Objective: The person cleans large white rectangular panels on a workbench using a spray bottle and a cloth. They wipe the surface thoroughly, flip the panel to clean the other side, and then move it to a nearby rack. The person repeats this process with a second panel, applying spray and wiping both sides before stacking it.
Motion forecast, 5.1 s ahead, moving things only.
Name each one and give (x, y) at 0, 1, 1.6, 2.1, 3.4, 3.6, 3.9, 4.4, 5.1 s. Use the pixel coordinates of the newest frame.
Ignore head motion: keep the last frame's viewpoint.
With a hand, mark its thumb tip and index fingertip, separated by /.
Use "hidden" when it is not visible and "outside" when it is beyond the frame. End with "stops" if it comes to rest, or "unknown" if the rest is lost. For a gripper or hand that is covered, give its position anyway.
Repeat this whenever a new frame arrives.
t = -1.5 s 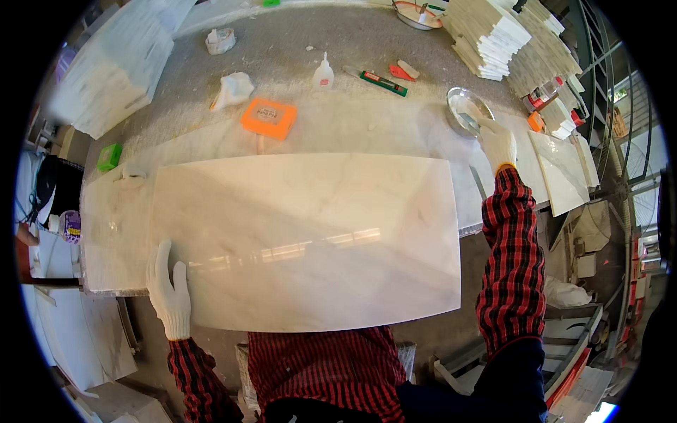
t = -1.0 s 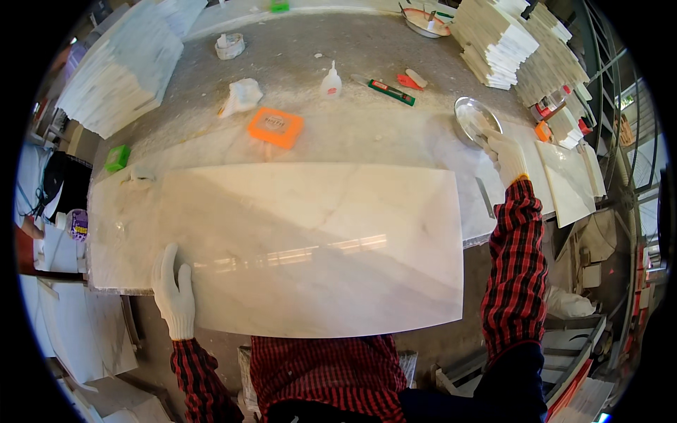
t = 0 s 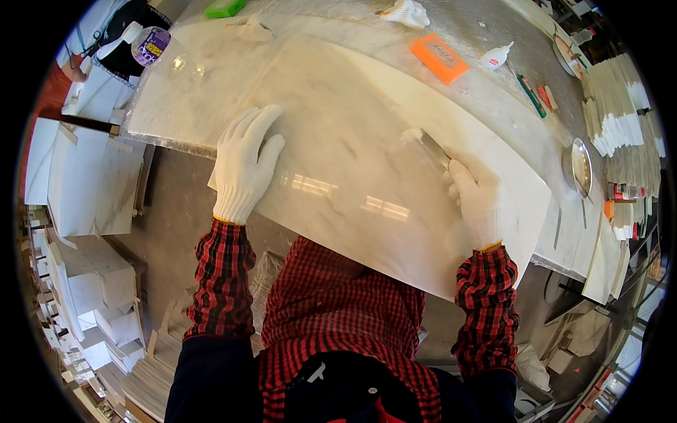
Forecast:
flat metal scraper blade: (435, 149) (428, 141) (420, 108) (502, 136) stops
left hand: (277, 138)/(275, 109) (275, 141)/(274, 111) (278, 144)/(276, 112) (297, 144)/(283, 105) (384, 75)/(385, 66) (395, 66)/(410, 76) (389, 42)/(409, 53) (399, 58)/(414, 77) (378, 58)/(397, 64)
right hand: (456, 165)/(448, 154) (449, 157)/(441, 146) (446, 128)/(444, 114) (514, 158)/(512, 148) stops

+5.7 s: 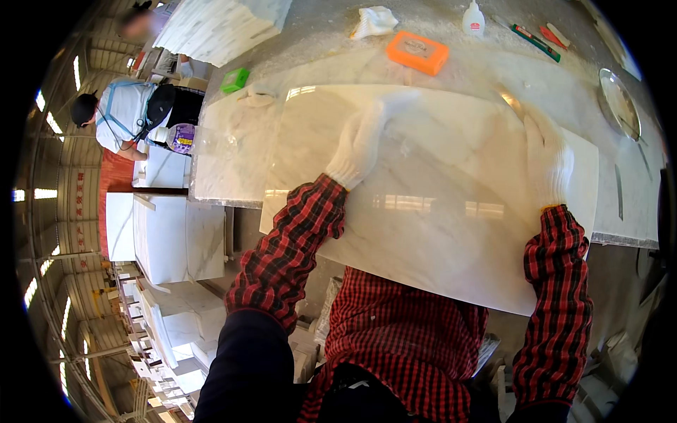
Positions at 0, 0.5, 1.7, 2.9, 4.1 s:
left hand: (370, 98)/(404, 95) (396, 109)/(426, 114) (399, 121)/(428, 115) (413, 134)/(442, 123) (364, 170)/(389, 152)

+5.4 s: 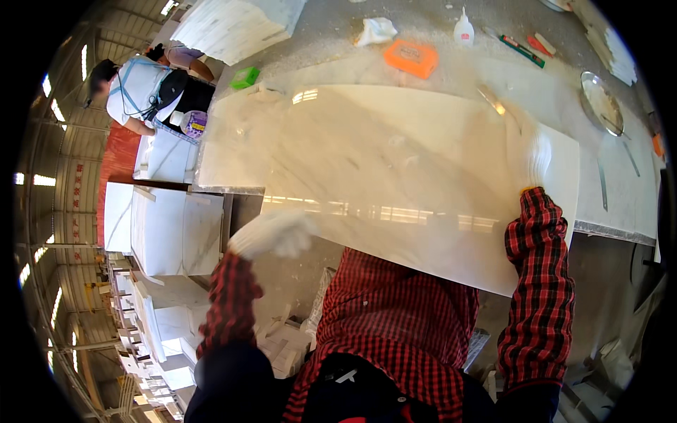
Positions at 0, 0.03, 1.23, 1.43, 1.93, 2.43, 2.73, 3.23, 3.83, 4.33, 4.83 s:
flat metal scraper blade: (493, 102) (492, 101) (273, 262) (261, 262) (251, 236) (230, 248) (210, 253) (235, 216) (502, 153) (448, 161) (447, 158)
left hand: (310, 211)/(320, 229) (277, 214)/(290, 227) (265, 268)/(284, 247) (269, 272)/(280, 250) (259, 283)/(272, 257) (237, 274)/(254, 250) (225, 278)/(237, 256) (244, 265)/(254, 241) (421, 226)/(411, 171) (433, 230)/(431, 177) (434, 215)/(422, 158)
right hand: (505, 114)/(502, 103) (506, 114)/(503, 103) (280, 254)/(276, 242) (277, 266)/(272, 255) (268, 240)/(267, 231) (244, 247)/(240, 239) (225, 256)/(218, 246) (248, 217)/(242, 206) (519, 175)/(516, 161) (475, 154)/(467, 152) (471, 151)/(461, 150)

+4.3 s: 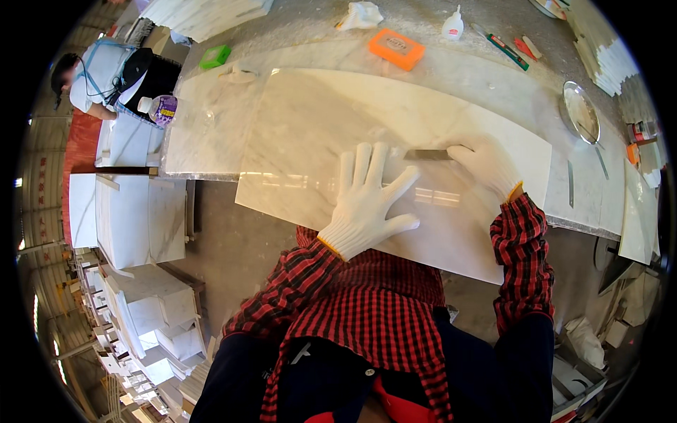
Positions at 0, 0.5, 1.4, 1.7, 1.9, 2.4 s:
flat metal scraper blade: (427, 154) (427, 151) (564, 104) (452, 142) (434, 143) (445, 136)
left hand: (411, 220)/(412, 172) (413, 208)/(405, 153) (391, 212)/(401, 177) (396, 227)/(402, 187) (416, 213)/(420, 171) (407, 207)/(405, 160)
right hand: (454, 151)/(446, 147) (451, 148)/(440, 144) (581, 130)/(578, 117) (480, 141)/(468, 135) (458, 137)/(448, 134) (472, 134)/(462, 129)

